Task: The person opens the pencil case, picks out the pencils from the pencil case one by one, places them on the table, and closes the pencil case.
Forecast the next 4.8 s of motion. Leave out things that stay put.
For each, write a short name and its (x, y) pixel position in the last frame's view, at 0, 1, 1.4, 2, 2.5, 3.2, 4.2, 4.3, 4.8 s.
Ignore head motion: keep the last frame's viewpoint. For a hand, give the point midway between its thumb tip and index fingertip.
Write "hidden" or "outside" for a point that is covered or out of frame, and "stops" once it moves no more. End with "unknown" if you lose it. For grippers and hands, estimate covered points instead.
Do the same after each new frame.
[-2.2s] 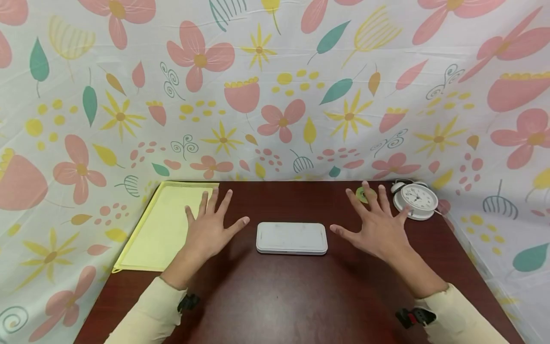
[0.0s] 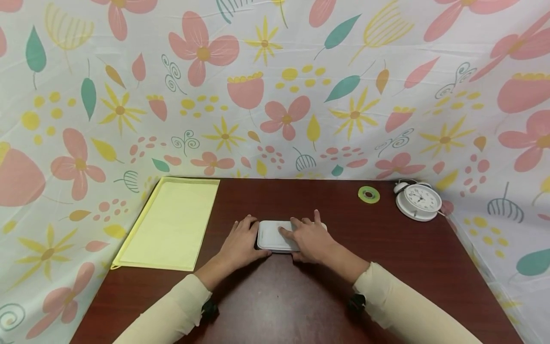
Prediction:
right hand: (294, 243) (294, 244) (294, 243) (295, 236) (306, 204) (313, 209) (312, 228) stops

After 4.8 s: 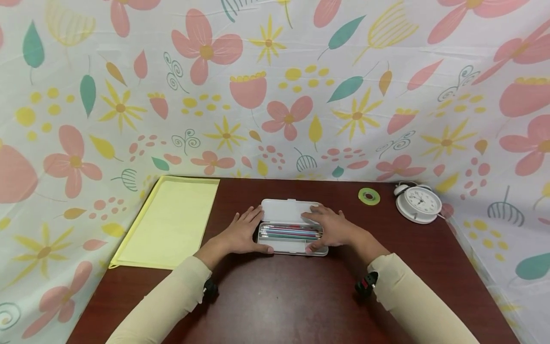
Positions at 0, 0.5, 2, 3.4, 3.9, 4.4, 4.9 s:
green pencil: (291, 236) (291, 236) (291, 234) (354, 220) (365, 225) stops
right hand: (313, 231) (302, 234) (300, 236) (365, 221) (376, 227) stops

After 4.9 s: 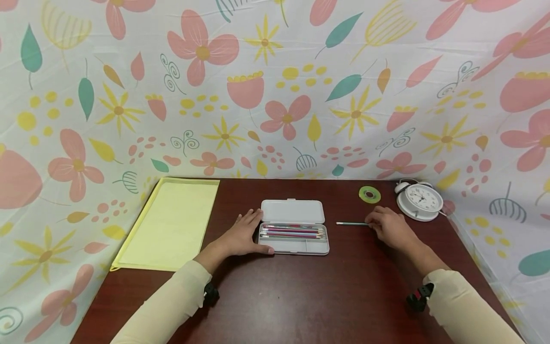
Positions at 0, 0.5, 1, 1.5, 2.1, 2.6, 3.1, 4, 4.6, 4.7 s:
red striped pencil: (291, 234) (291, 234) (291, 234) (292, 232) (291, 232) (291, 230) (291, 227) (323, 216) (363, 220) (366, 222)
right hand: (377, 224) (352, 219) (316, 230) (312, 231) (311, 229) (302, 228) (298, 228) (330, 219) (372, 221) (375, 223)

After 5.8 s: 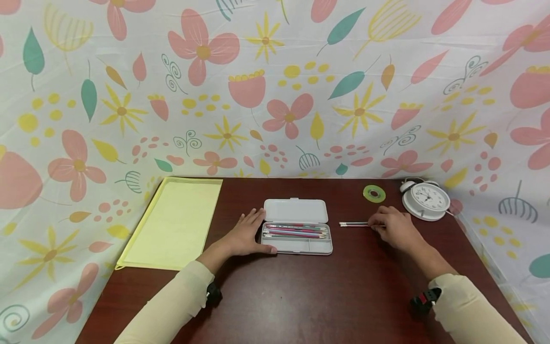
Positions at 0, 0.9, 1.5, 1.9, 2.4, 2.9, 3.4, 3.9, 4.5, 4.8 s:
light blue pencil: (294, 231) (294, 231) (294, 231) (294, 230) (294, 228) (293, 226) (294, 224) (320, 214) (355, 216) (369, 224)
right hand: (380, 227) (348, 225) (323, 231) (321, 231) (315, 229) (303, 226) (304, 225) (327, 217) (362, 217) (378, 224)

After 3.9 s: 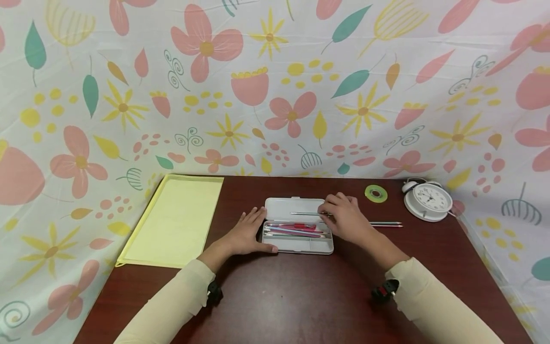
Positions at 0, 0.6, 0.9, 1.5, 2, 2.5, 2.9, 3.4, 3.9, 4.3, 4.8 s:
light blue pencil: (321, 213) (356, 216) (371, 224) stops
right hand: (329, 217) (364, 217) (380, 224) (380, 228) (361, 223) (326, 236) (323, 237) (323, 237) (320, 236) (305, 229) (299, 228)

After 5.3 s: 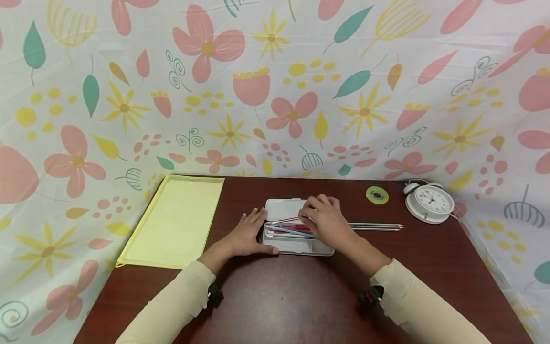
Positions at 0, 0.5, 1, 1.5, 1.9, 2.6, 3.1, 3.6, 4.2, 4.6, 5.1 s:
pink striped pencil: (298, 219) (333, 213) (363, 218) (374, 230) stops
right hand: (310, 220) (339, 214) (371, 220) (381, 232) (381, 232) (381, 233) (361, 226) (331, 231) (316, 235) (316, 234) (310, 232)

